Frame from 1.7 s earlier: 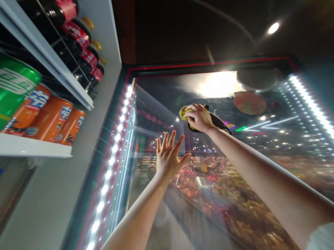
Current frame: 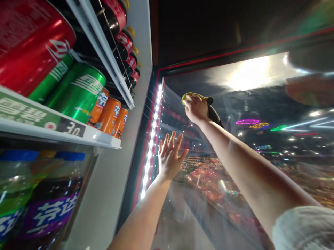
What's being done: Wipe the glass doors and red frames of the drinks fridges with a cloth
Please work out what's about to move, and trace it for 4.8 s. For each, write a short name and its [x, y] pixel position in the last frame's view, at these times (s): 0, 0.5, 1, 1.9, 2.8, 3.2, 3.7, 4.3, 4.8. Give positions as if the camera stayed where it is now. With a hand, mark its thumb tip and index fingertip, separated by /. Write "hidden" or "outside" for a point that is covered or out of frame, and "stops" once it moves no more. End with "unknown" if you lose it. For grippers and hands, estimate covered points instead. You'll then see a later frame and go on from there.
yellow and dark grey cleaning cloth: [199, 107] [195, 107] [186, 110] [180, 115] [201, 115] [206, 120] [223, 116] [244, 114] [238, 107]
right hand: [185, 107]/[180, 103] [181, 108]/[177, 105] [172, 112]/[168, 110] [168, 121]/[162, 121] [186, 121]/[180, 117] [193, 124]/[186, 121] [207, 122]/[200, 117] [228, 115]/[219, 109] [224, 107]/[217, 102]

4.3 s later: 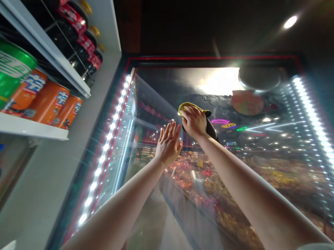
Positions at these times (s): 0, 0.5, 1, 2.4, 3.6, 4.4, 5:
yellow and dark grey cleaning cloth: [196, 119] [194, 112] [215, 124] [254, 119] [288, 135] [296, 124] [311, 138]
left hand: [179, 142]/[179, 125] [181, 142]/[180, 126] [182, 141]/[180, 125] [223, 147]/[229, 130] [253, 153]/[267, 136] [263, 152]/[279, 135] [272, 158]/[286, 142]
right hand: [183, 118]/[178, 112] [182, 111]/[178, 105] [201, 122]/[197, 114] [240, 118]/[239, 109] [273, 129]/[270, 119] [285, 123]/[282, 112] [298, 135]/[293, 123]

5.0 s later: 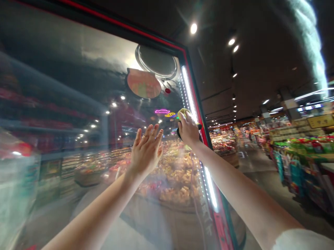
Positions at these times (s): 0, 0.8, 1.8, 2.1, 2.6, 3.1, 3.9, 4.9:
yellow and dark grey cleaning cloth: [187, 123] [201, 121] [186, 132] [187, 134] [183, 133] [176, 135] [160, 147] [121, 154]
left hand: [159, 146]/[165, 129] [169, 151]/[175, 135] [160, 156]/[166, 138] [150, 164]/[155, 144] [144, 169]/[150, 148] [137, 176]/[144, 154] [120, 188]/[129, 164] [87, 215]/[97, 185]
right hand: [180, 121]/[178, 112] [192, 119]/[189, 111] [180, 134]/[176, 124] [180, 132]/[178, 122] [174, 130]/[171, 121] [170, 129]/[165, 121] [147, 152]/[139, 144] [107, 164]/[92, 156]

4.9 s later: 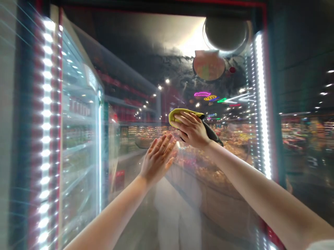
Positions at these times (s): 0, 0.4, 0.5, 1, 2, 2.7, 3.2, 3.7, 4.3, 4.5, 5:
yellow and dark grey cleaning cloth: [190, 124] [187, 117] [187, 123] [205, 126] [163, 124] [155, 117] [158, 110] [142, 116] [123, 127] [127, 137] [114, 132]
left hand: [172, 156]/[176, 141] [169, 157]/[173, 143] [169, 157]/[173, 143] [169, 158]/[172, 142] [149, 167]/[148, 145] [148, 169]/[146, 148] [131, 166]/[120, 142] [110, 175]/[98, 150] [102, 180]/[85, 157] [103, 180]/[86, 157] [101, 182]/[82, 158]
right hand: [181, 129]/[172, 122] [176, 120]/[168, 110] [178, 129]/[168, 122] [196, 132]/[186, 125] [148, 129]/[138, 120] [140, 121]/[131, 111] [143, 117]/[133, 103] [125, 117]/[117, 111] [105, 133]/[97, 127] [110, 145]/[101, 141] [96, 143]/[86, 140]

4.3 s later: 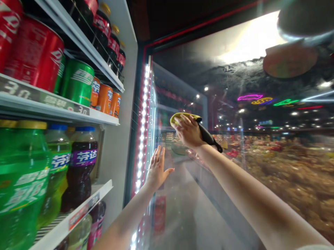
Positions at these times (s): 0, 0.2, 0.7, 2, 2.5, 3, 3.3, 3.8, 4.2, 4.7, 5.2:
yellow and dark grey cleaning cloth: [190, 127] [193, 136] [182, 131] [159, 125] [152, 116] [150, 142] [154, 142] [162, 146] [165, 142] [179, 148] [190, 148]
left hand: [171, 168]/[164, 148] [172, 169]/[164, 148] [171, 170]/[162, 149] [167, 172]/[159, 151] [147, 157]/[139, 142] [144, 172]/[138, 158] [143, 174]/[138, 158] [141, 169]/[140, 155] [139, 164]/[138, 151] [146, 156]/[147, 143] [162, 154]/[162, 141]
right hand: [178, 131]/[172, 126] [181, 140]/[174, 137] [171, 138]/[164, 136] [150, 131]/[145, 129] [139, 118]/[136, 112] [140, 148]/[133, 149] [143, 145]/[138, 145] [150, 153]/[144, 150] [152, 150]/[147, 145] [166, 152]/[160, 143] [175, 152]/[171, 142]

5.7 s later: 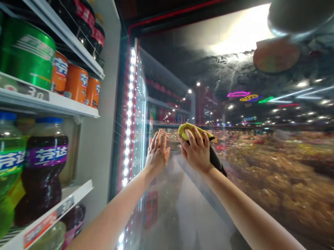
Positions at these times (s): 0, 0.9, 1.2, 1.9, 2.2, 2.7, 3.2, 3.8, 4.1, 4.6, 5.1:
yellow and dark grey cleaning cloth: [198, 142] [228, 134] [226, 127] [255, 137] [261, 122] [290, 122] [322, 120] outside outside outside outside
left hand: [167, 147]/[166, 132] [186, 147]/[185, 129] [195, 145]/[195, 126] [214, 149]/[214, 129] [217, 148]/[216, 127] [244, 151]/[250, 131] [270, 152]/[285, 131] [290, 159]/[310, 137] [296, 157]/[319, 136] [313, 165]/outside [327, 168]/outside
right hand: [182, 144]/[178, 133] [208, 135]/[206, 122] [211, 132]/[208, 120] [237, 133]/[236, 122] [244, 124]/[241, 113] [270, 124]/[270, 111] [299, 123]/[301, 108] [333, 138]/outside [332, 116]/outside outside outside

